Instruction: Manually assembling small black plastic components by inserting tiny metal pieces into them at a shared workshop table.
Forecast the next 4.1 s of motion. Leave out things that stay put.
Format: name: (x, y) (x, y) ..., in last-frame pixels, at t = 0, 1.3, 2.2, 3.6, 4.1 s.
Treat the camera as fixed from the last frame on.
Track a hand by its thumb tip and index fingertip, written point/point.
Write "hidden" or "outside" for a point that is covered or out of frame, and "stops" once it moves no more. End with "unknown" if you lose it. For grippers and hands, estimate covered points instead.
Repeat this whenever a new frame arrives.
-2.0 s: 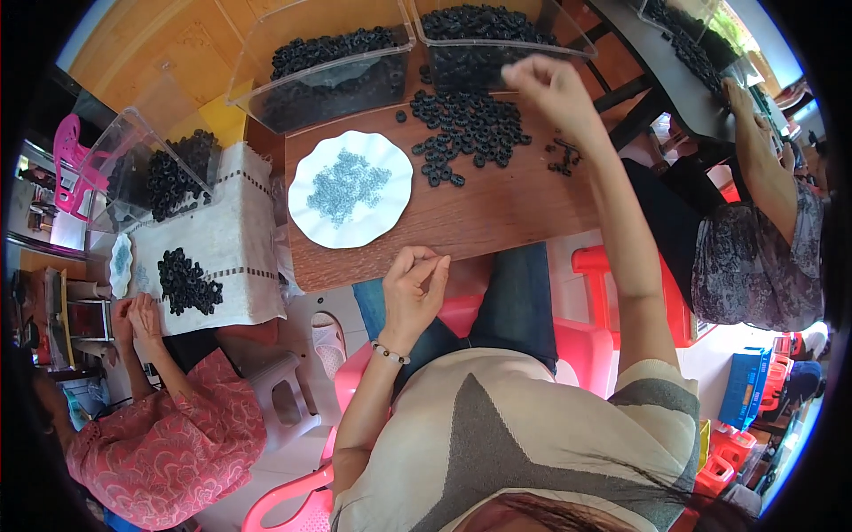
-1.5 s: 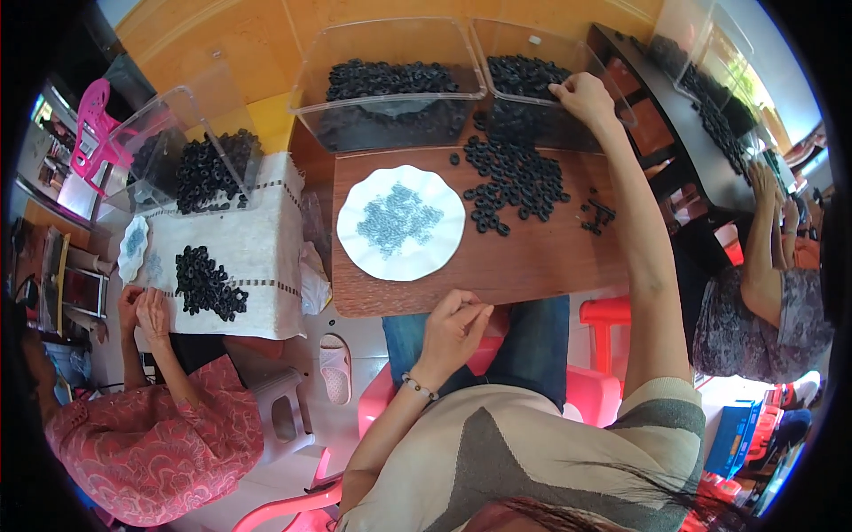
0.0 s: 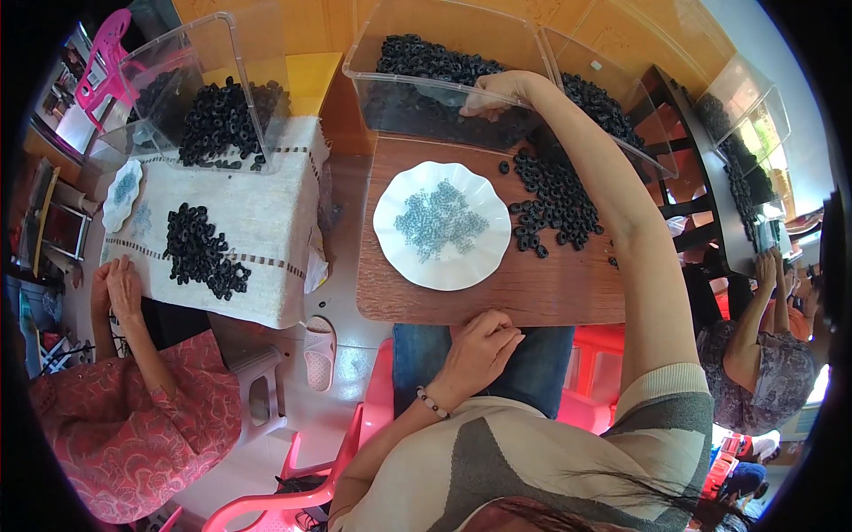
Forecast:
handful of small black plastic parts: hidden hidden (464, 112) (562, 66) (539, 262)
right hand: (459, 117)/(477, 118) (438, 105)/(446, 105) (453, 103)/(450, 114) (550, 32)/(564, 54) (529, 263)/(541, 259)

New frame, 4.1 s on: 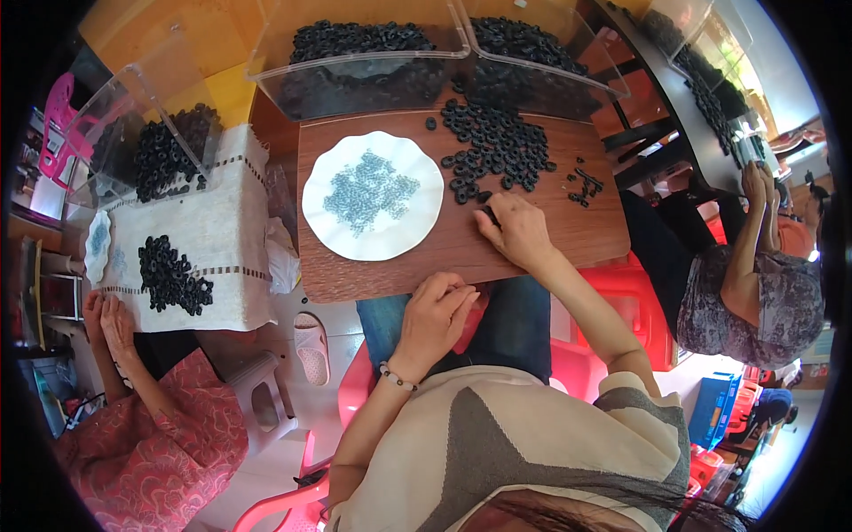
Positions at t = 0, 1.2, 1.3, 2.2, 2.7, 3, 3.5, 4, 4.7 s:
right hand: (480, 216)/(492, 209) (543, 177)/(524, 171) (540, 173)/(522, 172) (382, 65)/(392, 82) (381, 70)/(395, 93) (382, 77)/(398, 92) (389, 80)/(389, 90) (387, 79)/(391, 86) (379, 85)/(379, 93)

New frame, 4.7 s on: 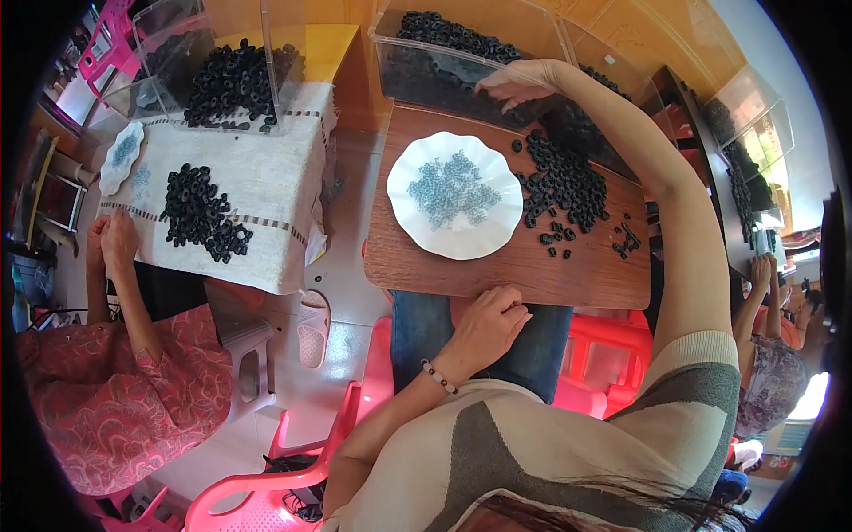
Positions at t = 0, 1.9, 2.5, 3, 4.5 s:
handful of small black plastic parts: hidden hidden hidden (495, 100) (523, 49)
right hand: (482, 93)/(470, 100) (489, 87)/(479, 95) (480, 94)/(474, 95) (470, 91)/(480, 108) (513, 27)/(517, 43)

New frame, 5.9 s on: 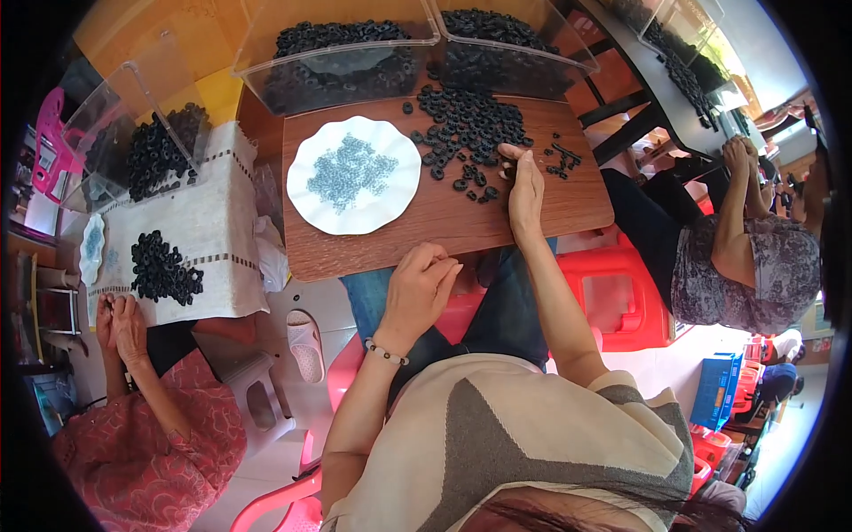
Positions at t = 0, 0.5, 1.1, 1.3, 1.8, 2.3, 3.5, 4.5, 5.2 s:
black plastic oval ring: hidden (504, 192) (504, 192) (504, 192) (504, 192) (502, 192) (425, 234) (370, 233) (384, 230)
tiny metal spring: hidden hidden hidden hidden hidden hidden hidden (361, 182) (384, 219)
left hand: (457, 270)/(453, 264) (456, 270)/(453, 265) (454, 271)/(453, 264) (453, 271)/(452, 266) (450, 270)/(452, 259) (449, 269)/(451, 257) (428, 248)/(418, 219) (369, 242)/(364, 218) (380, 241)/(377, 218)
right hand: (529, 152)/(502, 148) (547, 153)/(518, 135) (570, 174)/(541, 158) (552, 185)/(537, 185) (509, 215)/(511, 201) (512, 200)/(509, 187) (425, 218)/(421, 217) (366, 181)/(363, 180) (388, 209)/(384, 209)

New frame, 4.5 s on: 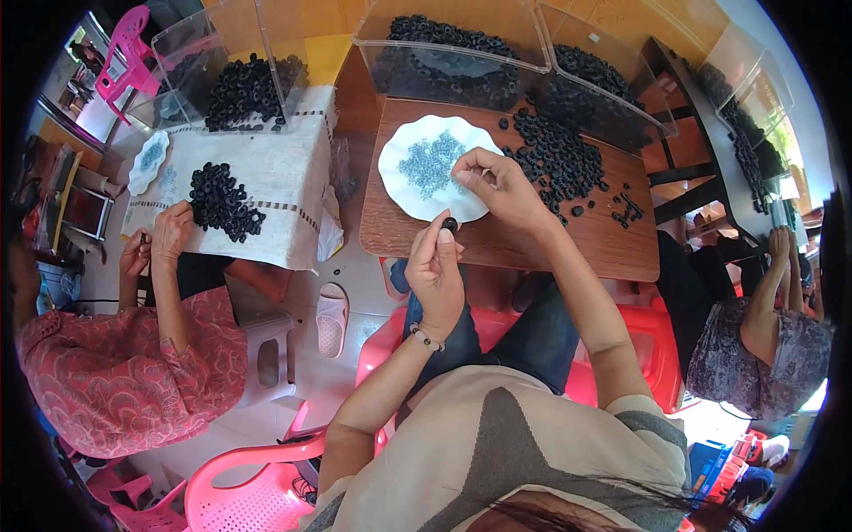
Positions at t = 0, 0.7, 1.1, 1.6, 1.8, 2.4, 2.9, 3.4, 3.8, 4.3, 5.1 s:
black plastic oval ring: (450, 225) (464, 225) (483, 231) (496, 241) (486, 244) (496, 252) (502, 259) (507, 263) (511, 267) stops
small black plastic plunger: (563, 219) (563, 219) (563, 219) (563, 219) (563, 219) (563, 219) (563, 219) (563, 219) (563, 219) (567, 240) (531, 267)
tiny metal spring: (453, 177) (467, 216) hidden hidden hidden hidden hidden hidden hidden hidden hidden
left hand: (447, 232)/(448, 210) (459, 234)/(460, 214) (484, 240)/(482, 217) (501, 253)/(492, 224) (493, 253)/(485, 228) (505, 260)/(497, 232) (512, 268)/(506, 238) (509, 270)/(512, 241) (514, 275)/(517, 251) stops
right hand: (458, 177)/(454, 175) (475, 208)/(469, 207) (495, 216)/(490, 218) (506, 229)/(501, 225) (497, 234)/(494, 231) (508, 244)/(502, 239) (515, 269)/(513, 252) (523, 274)/(515, 259) (565, 251)/(565, 244) (568, 244)/(566, 232) (535, 266)/(531, 258)

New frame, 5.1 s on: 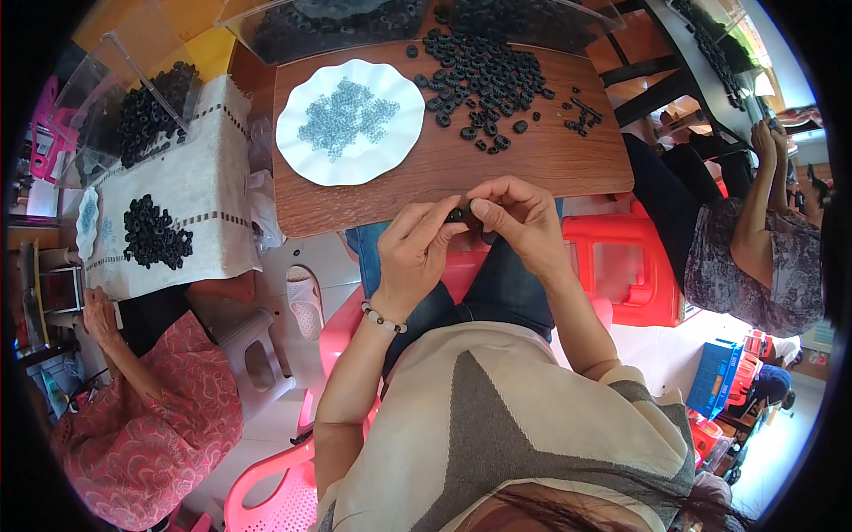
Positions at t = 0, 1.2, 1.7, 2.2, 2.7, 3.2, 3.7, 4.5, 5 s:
black plastic oval ring: (455, 215) (459, 218) (465, 224) (459, 221) (465, 222) (477, 236) (484, 243) (482, 244) (477, 238)
small black plastic plunger: (470, 209) (467, 216) (468, 218) (468, 221) (475, 221) (487, 234) (490, 242) hidden hidden
left hand: (460, 225)/(457, 197) (453, 224)/(459, 202) (452, 231)/(464, 212) (461, 227)/(462, 204) (469, 233)/(466, 207) (475, 244)/(479, 219) (474, 247)/(485, 226) (473, 250)/(483, 228) (471, 244)/(478, 224)
right hand: (477, 206)/(470, 196) (476, 220)/(474, 214) (479, 226)/(481, 224) (479, 230)/(472, 213) (484, 231)/(479, 208) (505, 224)/(460, 228) (507, 232)/(463, 240) (501, 232)/(465, 235) (498, 223)/(467, 231)

